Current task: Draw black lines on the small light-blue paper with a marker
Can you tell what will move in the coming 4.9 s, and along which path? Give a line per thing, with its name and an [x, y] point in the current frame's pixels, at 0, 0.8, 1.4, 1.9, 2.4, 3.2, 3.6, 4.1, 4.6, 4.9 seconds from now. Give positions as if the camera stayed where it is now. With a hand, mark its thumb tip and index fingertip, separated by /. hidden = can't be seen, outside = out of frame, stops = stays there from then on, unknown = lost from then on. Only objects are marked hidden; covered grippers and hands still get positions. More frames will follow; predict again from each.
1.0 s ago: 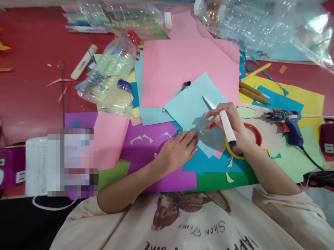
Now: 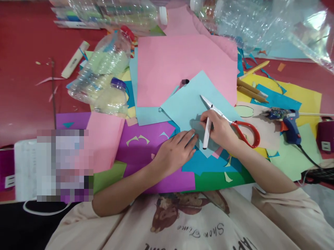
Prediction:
white marker with black tip: [208, 130] [206, 131] [206, 134] [205, 134] [204, 134] [204, 141] [205, 142] [260, 130] [232, 135] [233, 134]
small light-blue paper piece: [197, 127] [197, 127] [196, 129] [195, 130] [194, 129] [190, 129] stops
left hand: [195, 147]/[196, 137] [189, 143]/[196, 137] [189, 141]/[195, 137] [190, 141]/[195, 136] [191, 141]/[195, 137] [190, 142]/[193, 139] [189, 145]/[195, 139] [195, 149]/[197, 138] [187, 142]/[196, 138] [189, 144]/[196, 140]
right hand: [203, 123]/[202, 123] [204, 124]/[202, 125] [204, 130]/[201, 129] [205, 132]/[199, 129] [203, 132]/[200, 129] [202, 135]/[198, 139] [201, 134]/[199, 138] [233, 120]/[229, 126] [208, 128]/[202, 110] [210, 126]/[208, 121]

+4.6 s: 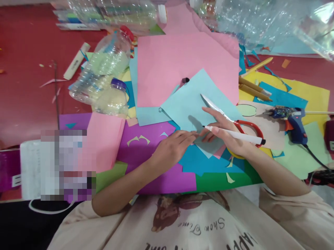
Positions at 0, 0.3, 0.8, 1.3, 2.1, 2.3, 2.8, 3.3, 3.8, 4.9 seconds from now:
white marker with black tip: [234, 135] [235, 134] [222, 132] [222, 132] [209, 134] [209, 134] [209, 134] [209, 134] [209, 134] [221, 132]
right hand: [209, 128]/[202, 109] [211, 126]/[209, 120] [204, 128]/[198, 126] [206, 127]/[199, 124] [199, 138]/[194, 130] [198, 138]/[194, 130] [199, 137]/[194, 129] [199, 138]/[194, 129] [198, 138]/[195, 129] [206, 130]/[201, 125]

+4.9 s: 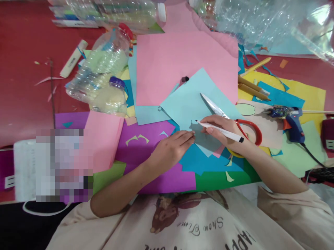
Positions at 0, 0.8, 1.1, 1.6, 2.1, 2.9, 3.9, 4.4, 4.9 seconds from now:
white marker with black tip: [220, 131] [214, 133] [214, 132] [216, 132] [219, 131] [221, 129] [226, 129] [229, 125] [205, 128]
left hand: [188, 143]/[195, 140] [188, 144]/[196, 140] [188, 145]/[196, 140] [187, 143]/[195, 140] [188, 143]/[195, 140] [187, 144]/[195, 140] [189, 144]/[195, 139] [194, 147]/[196, 139] [194, 149]/[196, 139]
right hand: [205, 128]/[200, 124] [200, 131]/[199, 129] [200, 131]/[198, 129] [202, 129]/[200, 127] [204, 127]/[202, 125] [206, 125]/[206, 125] [210, 125]/[212, 128] [210, 121]/[211, 123] [193, 127]/[195, 128]

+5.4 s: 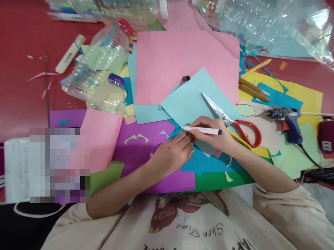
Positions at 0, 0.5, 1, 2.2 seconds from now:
white marker with black tip: [201, 130] [202, 129] [203, 129] [213, 125]
right hand: [191, 131]/[191, 132] [193, 130]/[191, 131] [193, 130]/[191, 130] [202, 125]/[204, 128]

